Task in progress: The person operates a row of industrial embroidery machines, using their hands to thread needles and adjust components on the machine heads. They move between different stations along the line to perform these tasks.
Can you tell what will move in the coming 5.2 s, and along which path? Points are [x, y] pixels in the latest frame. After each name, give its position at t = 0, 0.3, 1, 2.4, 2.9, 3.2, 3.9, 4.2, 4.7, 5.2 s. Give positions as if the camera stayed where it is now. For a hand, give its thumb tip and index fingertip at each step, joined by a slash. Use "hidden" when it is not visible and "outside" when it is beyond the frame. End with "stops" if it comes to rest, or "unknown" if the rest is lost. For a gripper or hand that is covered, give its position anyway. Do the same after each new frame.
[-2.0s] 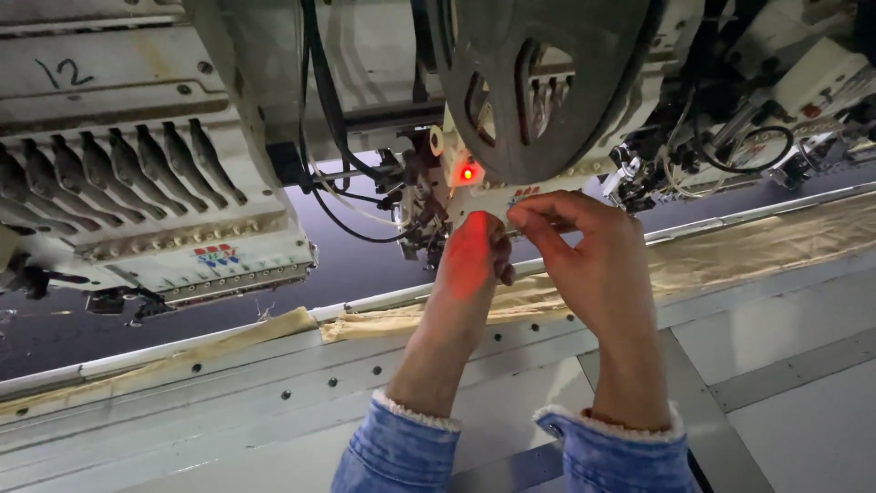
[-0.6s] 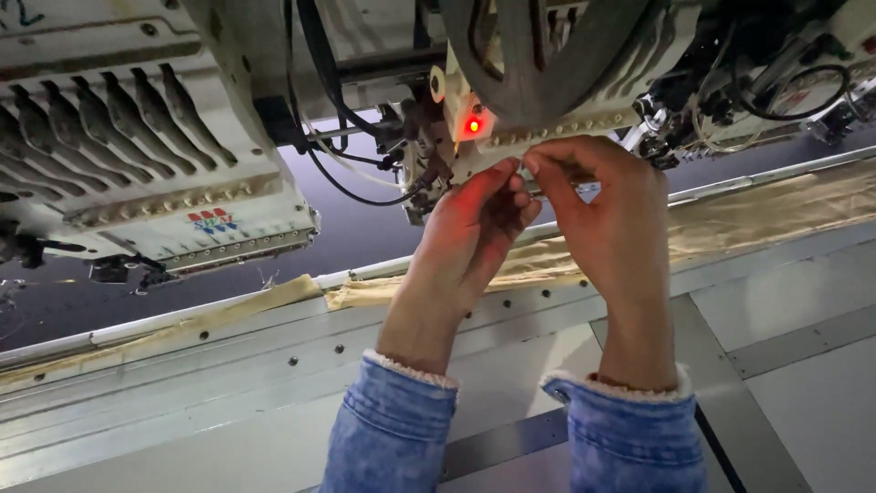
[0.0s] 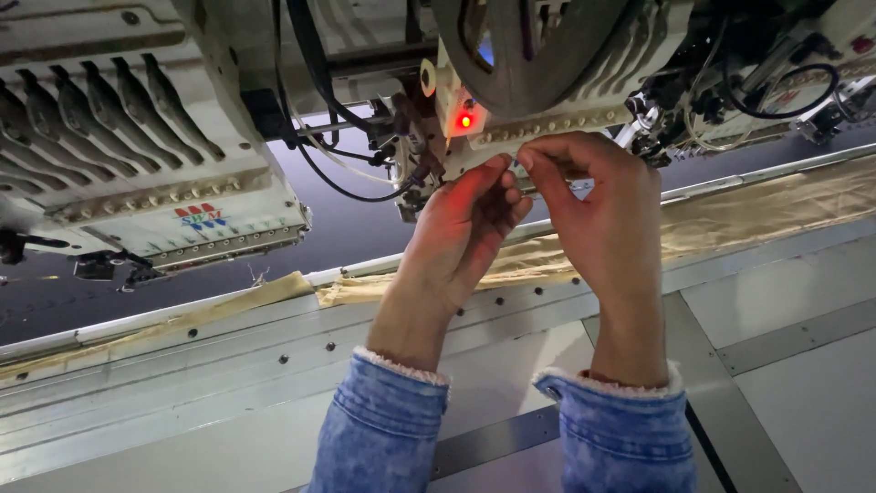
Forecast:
thin light embroidery thread: [513, 162] [513, 163] [508, 160] [492, 150] [491, 156] [473, 212] [472, 198] stops
left hand: [495, 163]/[509, 164] [493, 162]/[509, 163] [489, 159]/[505, 162] [478, 161]/[483, 174] [478, 165]/[483, 171] [490, 229]/[474, 250] [460, 211]/[457, 227] stops
right hand: [524, 151]/[522, 155] [522, 153]/[520, 156] [515, 150]/[516, 156] [512, 144]/[504, 144] [505, 144]/[502, 147] [512, 240]/[476, 210] [490, 182]/[486, 179] [492, 182]/[489, 181] [493, 182]/[488, 181] [485, 185]/[481, 185]

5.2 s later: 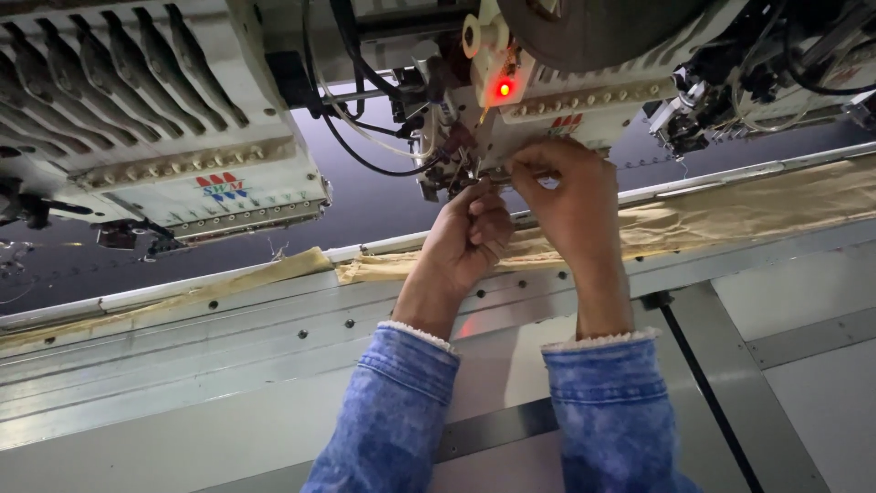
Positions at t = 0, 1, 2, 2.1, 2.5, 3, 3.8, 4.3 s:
thin light embroidery thread: [497, 175] [494, 235] [480, 228] [481, 229] [484, 221] [485, 224] [463, 233] [471, 200]
left hand: [486, 182]/[478, 198] [490, 218]/[498, 225] [469, 226]/[472, 216] [467, 228]/[473, 222] [470, 198]/[482, 247] [474, 210]/[475, 238] [437, 201]/[439, 209] [451, 204]/[445, 211]
right hand: [513, 160]/[509, 160] [503, 326]/[483, 321] [487, 227]/[483, 241] [482, 223]/[484, 230] [503, 226]/[495, 224] [496, 226]/[488, 228] [480, 223]/[478, 221] [488, 196]/[495, 196]

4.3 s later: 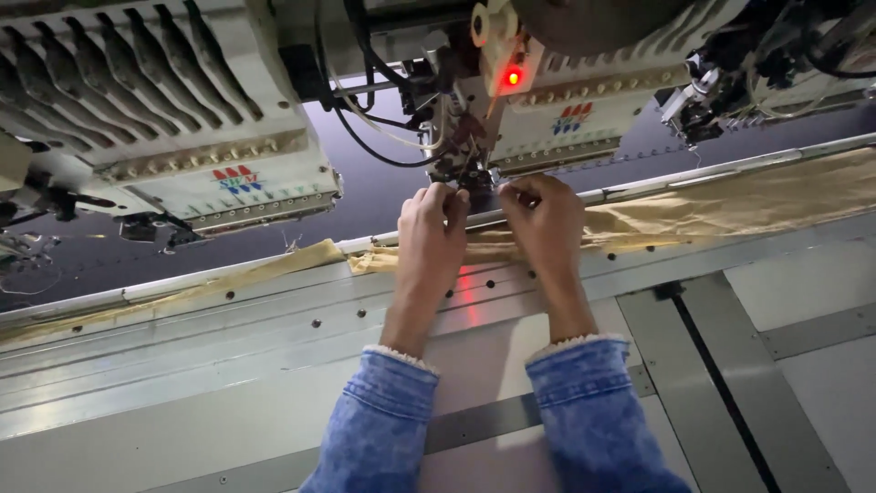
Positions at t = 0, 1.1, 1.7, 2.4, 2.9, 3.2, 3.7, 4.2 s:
thin light embroidery thread: [483, 193] [485, 194] [499, 188] [497, 185] [503, 183] [468, 195] [456, 211] [465, 175]
left hand: [463, 196]/[458, 204] [464, 198]/[460, 207] [492, 199]/[489, 190] [497, 192]/[487, 194] [491, 190]/[491, 197] [446, 203]/[445, 193] [451, 234]/[449, 230] [450, 189]/[456, 190]
right hand: [500, 188]/[507, 189] [506, 190]/[509, 189] [509, 189]/[512, 182] [509, 186]/[515, 184] [516, 189]/[515, 183] [530, 191]/[512, 179] [521, 199]/[505, 180] [517, 205]/[505, 186]

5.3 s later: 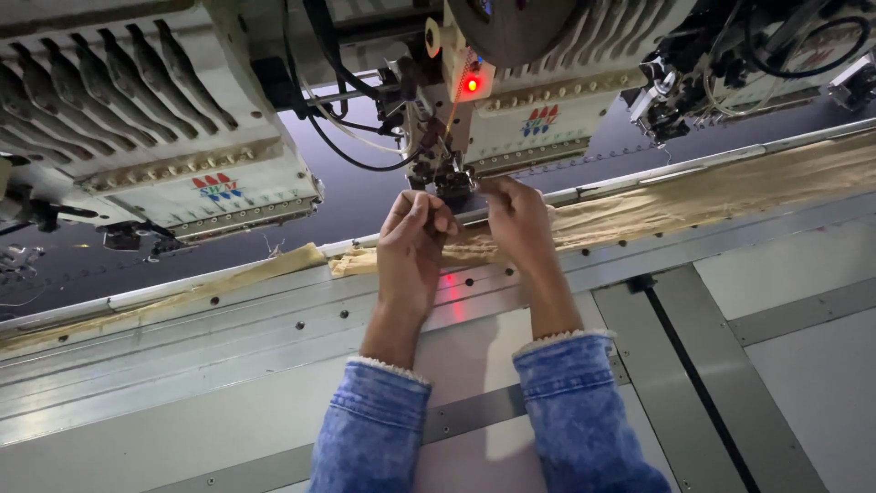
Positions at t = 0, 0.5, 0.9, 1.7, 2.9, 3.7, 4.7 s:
thin light embroidery thread: [443, 200] [442, 201] [446, 203] [448, 205] [466, 205] [506, 206] hidden
left hand: [420, 197]/[434, 203] [417, 199]/[429, 205] [422, 200]/[437, 205] [422, 202]/[435, 208] [453, 239]/[466, 243] [448, 237]/[456, 243] unknown
right hand: [488, 198]/[469, 189] [500, 202]/[480, 188] [483, 201]/[464, 182] [480, 202]/[479, 192] [507, 156]/[496, 155] [590, 186]/[593, 170] unknown

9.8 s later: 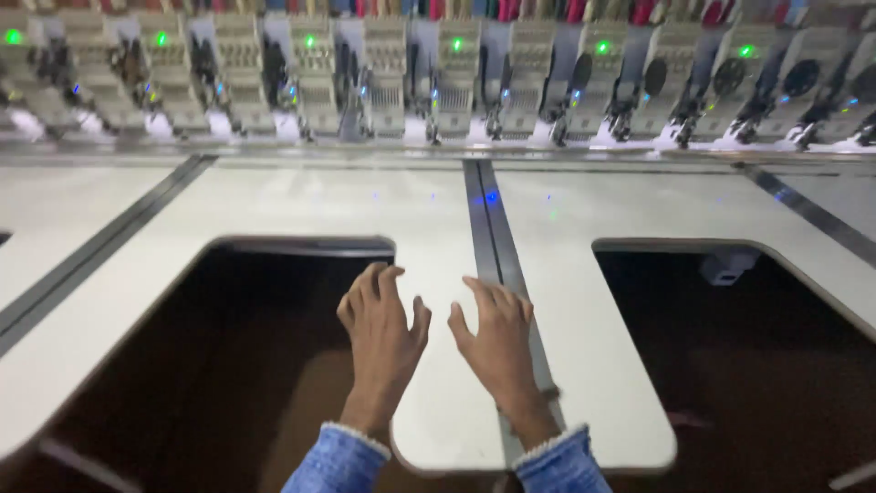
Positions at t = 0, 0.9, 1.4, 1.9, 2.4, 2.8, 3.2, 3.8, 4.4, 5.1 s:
thin white thread end: hidden hidden hidden hidden [342, 160] [340, 158] [342, 159] [336, 146] [321, 147] hidden
left hand: [416, 304]/[403, 272] [312, 161]/[306, 148] [306, 141]/[300, 133] [321, 140]/[320, 134] [332, 149]/[331, 147] [332, 148]/[331, 149] [333, 151]/[330, 151] [331, 148]/[332, 150] [317, 134]/[323, 137] [311, 132]/[316, 133]
right hand: [454, 304]/[463, 278] [339, 170]/[348, 162] [323, 146]/[328, 143] [344, 154]/[343, 156] [351, 159]/[360, 158] [349, 158]/[354, 154] [347, 160]/[355, 155] [338, 152]/[341, 146] [324, 156]/[324, 153] [317, 135]/[318, 140]

